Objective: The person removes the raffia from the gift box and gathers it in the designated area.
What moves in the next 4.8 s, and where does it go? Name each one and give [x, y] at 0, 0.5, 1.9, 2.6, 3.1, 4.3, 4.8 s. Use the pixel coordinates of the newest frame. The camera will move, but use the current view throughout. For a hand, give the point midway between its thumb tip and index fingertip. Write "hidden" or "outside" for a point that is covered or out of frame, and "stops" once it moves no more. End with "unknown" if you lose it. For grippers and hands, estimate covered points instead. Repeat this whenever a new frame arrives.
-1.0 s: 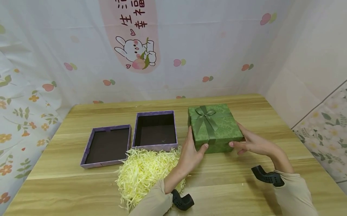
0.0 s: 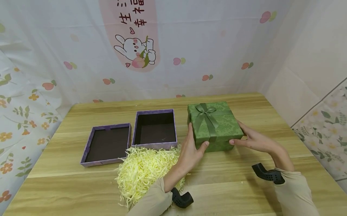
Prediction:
green gift box lid with bow: [215, 122] [215, 120] [222, 115] [218, 123] [221, 125] [226, 124] [227, 122]
left hand: [201, 131] [201, 131] [200, 129] [200, 134] [201, 136] [185, 136] [190, 136]
right hand: [233, 128] [233, 127] [243, 125] [241, 130] [249, 130] [247, 132] [252, 129]

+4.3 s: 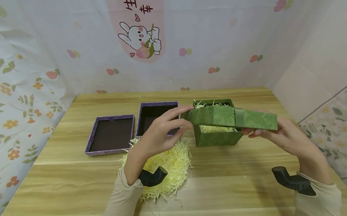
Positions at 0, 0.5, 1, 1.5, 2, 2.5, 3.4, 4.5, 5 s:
green gift box lid with bow: [233, 118] [235, 117] [231, 118] [229, 117] [222, 115] [215, 108] [221, 107] [245, 99] [257, 101]
left hand: [190, 129] [195, 129] [196, 132] [198, 132] [196, 125] [192, 119] [198, 115] [206, 132] [205, 132]
right hand: [254, 126] [260, 124] [259, 130] [261, 121] [259, 106] [251, 113] [254, 108] [278, 102] [290, 104]

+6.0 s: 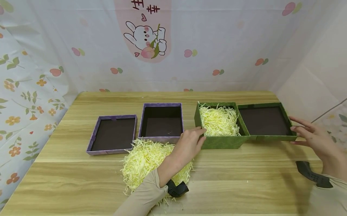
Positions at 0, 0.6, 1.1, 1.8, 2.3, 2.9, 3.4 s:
green gift box lid with bow: [266, 122] [266, 125] [263, 128] [258, 128] stops
right hand: [296, 121] [293, 124] [288, 129] [290, 122] [241, 102] [236, 105] [237, 105]

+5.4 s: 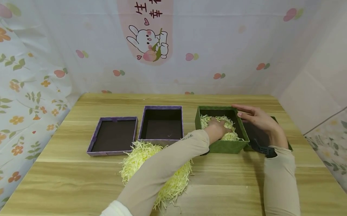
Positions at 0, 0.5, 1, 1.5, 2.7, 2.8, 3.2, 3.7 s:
bunch of yellow raffia: [221, 129] [220, 131] [219, 130] [219, 124] [231, 160] [231, 166] [227, 178] hidden
left hand: [232, 127] [226, 135] [226, 134] [231, 128] [242, 157] [241, 166] [233, 178] unknown

